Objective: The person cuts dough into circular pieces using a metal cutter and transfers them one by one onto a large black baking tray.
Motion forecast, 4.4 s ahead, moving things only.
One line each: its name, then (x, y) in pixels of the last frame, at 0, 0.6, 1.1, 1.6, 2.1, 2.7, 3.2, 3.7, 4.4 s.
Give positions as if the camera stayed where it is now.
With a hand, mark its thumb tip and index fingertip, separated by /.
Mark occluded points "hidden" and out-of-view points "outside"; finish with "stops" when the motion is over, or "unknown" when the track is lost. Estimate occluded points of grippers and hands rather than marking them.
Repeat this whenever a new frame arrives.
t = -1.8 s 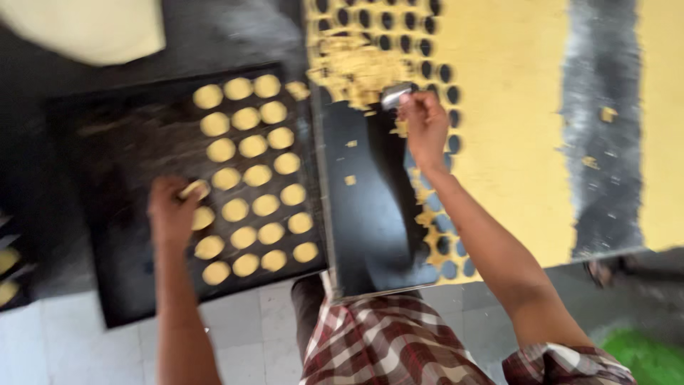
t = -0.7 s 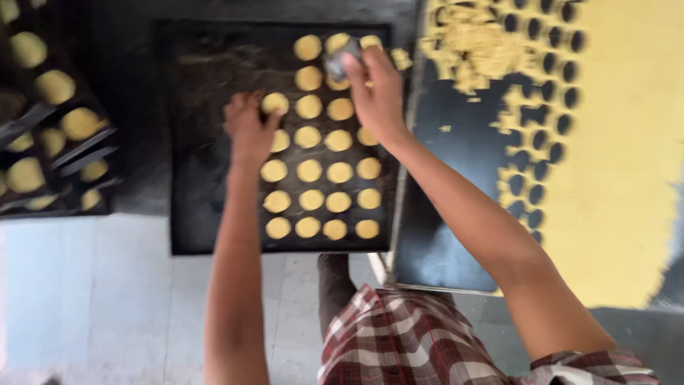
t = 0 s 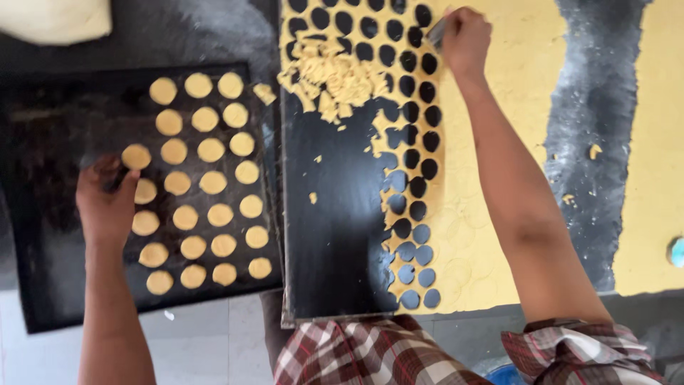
metal round cutter: (439, 33) (173, 77) (462, 15) (286, 60) (318, 67) outside (122, 270) (473, 276) (431, 267)
yellow dough disc: hidden (135, 129) (142, 123) (157, 125) stops
yellow dough disc: hidden hidden hidden (287, 75) (143, 99) (157, 94) stops
yellow dough disc: hidden hidden hidden hidden hidden hidden (144, 274) (152, 256) (157, 286)
left hand: (135, 175)/(117, 161) (147, 133)/(124, 117) (135, 131)/(122, 119) (123, 135)/(110, 122) (147, 104)/(134, 91) (131, 211)/(99, 198) (135, 275)/(124, 263) (146, 262)/(139, 256) (147, 288)/(124, 283)
right hand: (447, 18)/(448, 29) (177, 71)/(204, 89) (467, 27)/(463, 17) (285, 32)/(292, 50) (330, 61)/(330, 70) outside (110, 270)/(131, 261) (474, 286)/(478, 281) (445, 248)/(438, 263)

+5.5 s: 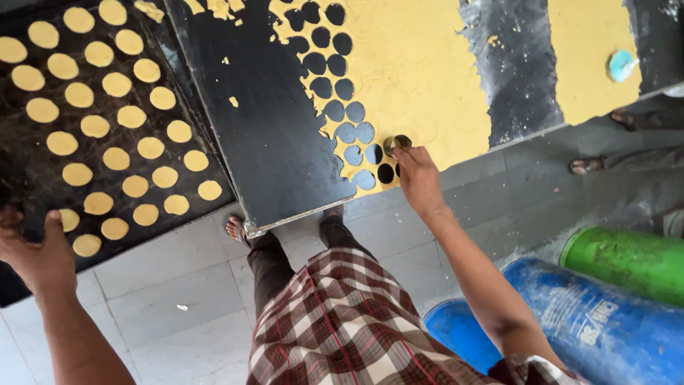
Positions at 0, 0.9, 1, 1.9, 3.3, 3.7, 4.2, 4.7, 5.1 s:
metal round cutter: (398, 147) (173, 143) (277, 147) (98, 166) (84, 125) (340, 86) (336, 101) (391, 72) (375, 74)
yellow dough disc: (66, 219) (89, 220) stops
yellow dough disc: hidden (63, 191) (65, 189) (77, 192) stops
yellow dough disc: hidden hidden hidden (98, 181) (48, 162) (62, 160) stops
yellow dough disc: hidden hidden hidden hidden (227, 149) (247, 142) (82, 128) (27, 130) (47, 129)
left hand: (60, 219)/(22, 215) (87, 190)/(60, 182) (80, 189)/(61, 186) (43, 201)/(25, 194) (63, 169)/(47, 162) (264, 153)/(255, 129) (86, 134)/(75, 111) (43, 138)/outside (44, 170)/(7, 159)
right hand: (409, 165)/(400, 156) (183, 143)/(198, 146) (285, 152)/(292, 149) (92, 152)/(122, 163) (84, 107)/(124, 127) (354, 68)/(350, 89) (347, 86)/(346, 106) (393, 93)/(390, 82) (378, 44)/(380, 66)

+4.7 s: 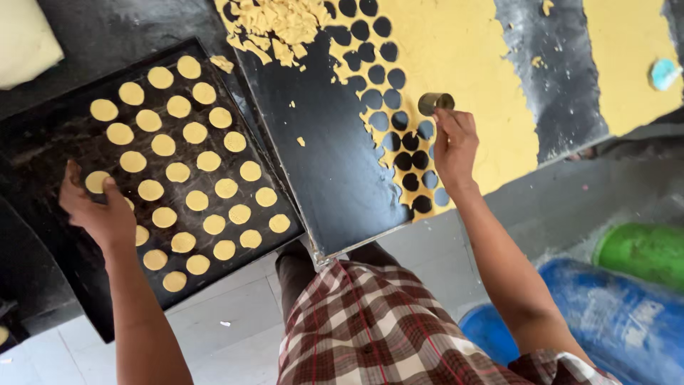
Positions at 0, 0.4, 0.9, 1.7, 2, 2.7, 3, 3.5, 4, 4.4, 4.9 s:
metal round cutter: (435, 104) (414, 103) (78, 155) (430, 90) (347, 102) (295, 126) (435, 60) (325, 119) (147, 247) (390, 112) (410, 27)
yellow dough disc: (97, 182) (119, 178) stops
yellow dough disc: hidden (408, 112) (58, 169) (99, 168) (107, 148) stops
yellow dough disc: hidden hidden hidden hidden (350, 110) (98, 121) stops
yellow dough disc: hidden hidden hidden hidden hidden hidden hidden (328, 131) (168, 291) (163, 286) (169, 291)
left hand: (109, 186)/(73, 168) (116, 218)/(86, 212) (115, 174)/(90, 163) (85, 177)/(34, 161) (129, 188)/(62, 169) (131, 155)/(82, 137) (156, 198)/(86, 191) (157, 303)/(125, 305) (173, 284)/(154, 277) (164, 284)/(150, 281) (154, 328)/(124, 334)
right hand: (437, 124)/(434, 114) (416, 76)/(418, 95) (55, 135)/(88, 138) (435, 98)/(428, 92) (343, 75)/(350, 94) (303, 124)/(310, 126) (439, 78)/(437, 71) (318, 95)/(330, 108) (148, 238)/(158, 238) (400, 106)/(398, 115) (413, 15)/(413, 22)

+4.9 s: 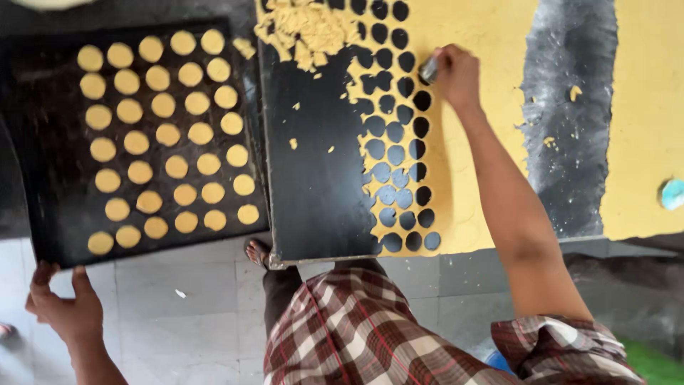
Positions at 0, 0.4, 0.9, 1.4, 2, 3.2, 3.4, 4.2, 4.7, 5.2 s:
metal round cutter: (431, 68) (130, 203) (242, 144) (434, 39) (95, 205) (335, 62) (165, 147) (360, 108) outside (208, 126)
yellow dough disc: hidden (117, 224) (73, 242) (81, 245) (81, 245) (81, 245) (81, 245) hidden hidden hidden
yellow dough disc: hidden hidden hidden hidden hidden (334, 74) (156, 167) (78, 211) (86, 215) (86, 215)
left hand: (84, 273)/(50, 270) (93, 258)/(50, 250) (101, 245)/(55, 214) (97, 265)/(21, 253) (106, 237)/(34, 211) (102, 245)/(45, 230) (93, 242)/(14, 224) (105, 220)/(55, 195) (118, 247)/(35, 238) (112, 218)/(87, 202)
right hand: (436, 58)/(436, 65) (128, 189)/(143, 193) (251, 142)/(259, 145) (439, 52)/(431, 44) (100, 186)/(104, 186) (331, 38)/(336, 50) (157, 127)/(166, 134) (366, 106)/(365, 112) (446, 8)/(439, 1) (197, 105)/(204, 113)

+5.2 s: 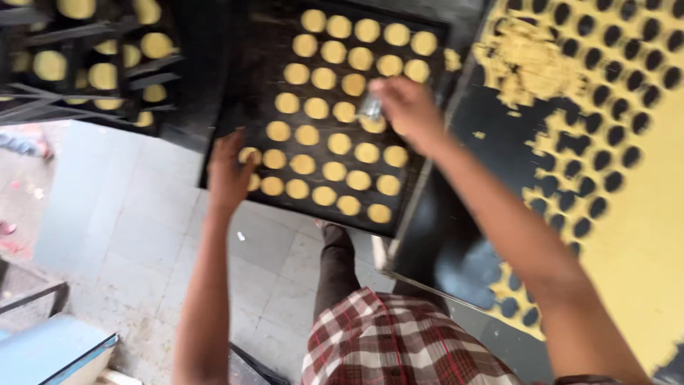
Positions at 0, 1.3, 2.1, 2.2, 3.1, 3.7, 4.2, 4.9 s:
metal round cutter: (373, 108) (641, 101) (422, 108) (524, 128) (392, 81) (315, 54) outside (444, 81)
yellow dough disc: (371, 121) (266, 136) stops
yellow dough disc: hidden (627, 109) (246, 127) (240, 125) (245, 144) stops
left hand: (250, 156)/(239, 134) (230, 159)/(209, 143) (251, 139)/(242, 115) (248, 138)/(234, 115) (266, 182)/(227, 146) (279, 125)/(248, 68) (267, 124)/(232, 87) (246, 152)/(212, 117)
right hand: (376, 87)/(373, 95) (661, 78)/(649, 98) (430, 105)/(438, 114) (534, 126)/(535, 131) unknown

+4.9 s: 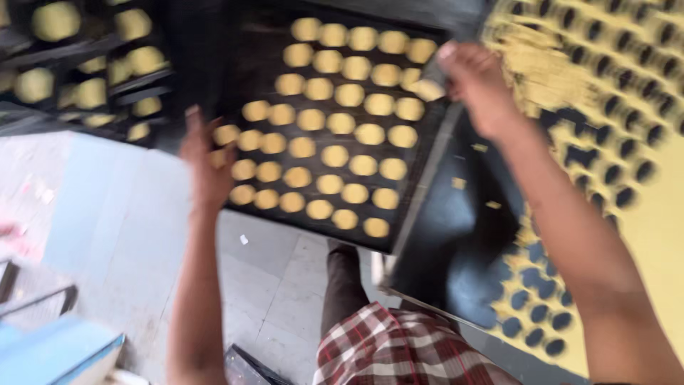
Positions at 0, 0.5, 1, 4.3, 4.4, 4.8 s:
metal round cutter: (434, 77) (327, 65) outside outside outside (461, 74)
yellow dough disc: (427, 90) (252, 92) (226, 109) hidden hidden (247, 120)
left hand: (231, 151)/(193, 116) (252, 124)/(226, 76) (224, 128)/(212, 91) unknown
right hand: (447, 58)/(448, 75) (337, 72)/(346, 91) outside outside outside (480, 43)/(476, 61)

